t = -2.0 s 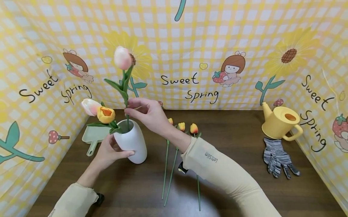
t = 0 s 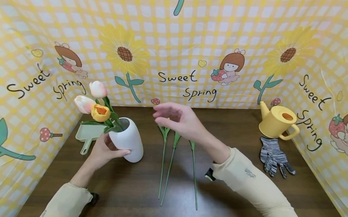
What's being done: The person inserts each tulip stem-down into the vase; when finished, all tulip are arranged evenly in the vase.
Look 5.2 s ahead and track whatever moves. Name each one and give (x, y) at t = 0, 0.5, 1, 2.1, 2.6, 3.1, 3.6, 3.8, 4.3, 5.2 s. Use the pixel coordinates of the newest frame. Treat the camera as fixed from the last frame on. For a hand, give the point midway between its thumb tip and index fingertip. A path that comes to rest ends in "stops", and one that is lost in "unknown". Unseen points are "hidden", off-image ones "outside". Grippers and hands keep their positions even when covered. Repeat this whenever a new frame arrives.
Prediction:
yellow-orange tulip: (193, 146) (193, 146) (193, 146) (197, 148) (196, 147) (196, 146) (196, 147) (195, 146) (195, 141) (218, 124)
right hand: (151, 116) (183, 132) (192, 144) (186, 151) (187, 150) (188, 150) (190, 151) (190, 152) (191, 147) (197, 124)

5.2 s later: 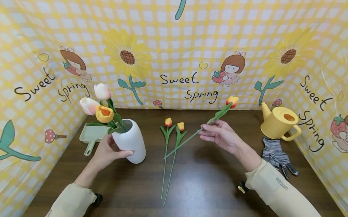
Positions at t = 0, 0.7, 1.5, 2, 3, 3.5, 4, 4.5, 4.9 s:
yellow-orange tulip: (216, 118) (210, 99) (199, 91) (182, 88) (158, 88) (133, 93) (122, 108) (127, 110) (127, 110)
right hand: (199, 125) (189, 105) (177, 99) (160, 98) (142, 101) (126, 109) (125, 118) (135, 119) (152, 130)

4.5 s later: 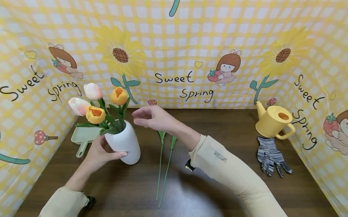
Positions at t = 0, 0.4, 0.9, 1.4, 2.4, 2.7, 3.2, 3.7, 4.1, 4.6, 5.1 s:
yellow-orange tulip: (172, 144) (172, 144) (172, 144) (172, 144) (173, 145) (173, 144) (174, 143) (185, 130) (193, 126) (204, 119) (210, 117)
right hand: (129, 119) (146, 130) (165, 151) (166, 159) (164, 157) (163, 157) (164, 156) (173, 139) (182, 135) (189, 130) (195, 127)

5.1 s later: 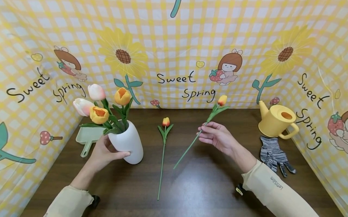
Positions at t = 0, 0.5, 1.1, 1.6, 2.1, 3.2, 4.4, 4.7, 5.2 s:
yellow-orange tulip: (212, 116) (214, 110) (204, 97) (198, 91) (186, 92) (173, 94) (133, 104) stops
right hand: (197, 127) (195, 119) (180, 105) (171, 101) (160, 102) (150, 105) (127, 118) (130, 121) (139, 124)

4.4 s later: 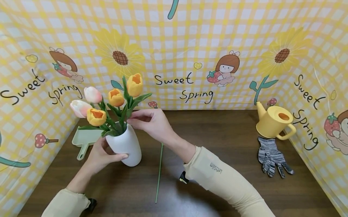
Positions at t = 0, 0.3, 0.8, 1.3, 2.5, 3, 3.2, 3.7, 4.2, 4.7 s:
yellow-orange tulip: (162, 146) (162, 146) (162, 146) (162, 146) (162, 146) (162, 143) (162, 142) (162, 142) (162, 141) (162, 137)
right hand: (124, 120) (127, 123) (136, 126) (154, 132) (155, 157) (153, 159) (153, 158) (154, 156) (156, 153) (158, 149)

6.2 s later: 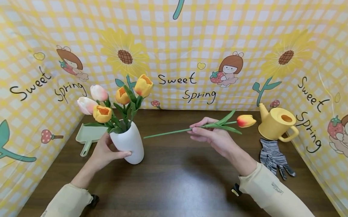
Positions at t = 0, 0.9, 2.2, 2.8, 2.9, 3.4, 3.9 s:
yellow-orange tulip: (214, 125) (200, 114) (172, 113) (144, 108) (140, 107) (121, 113) (128, 111)
right hand: (188, 128) (173, 117) (147, 119) (129, 120) (127, 120) (121, 127) (135, 128)

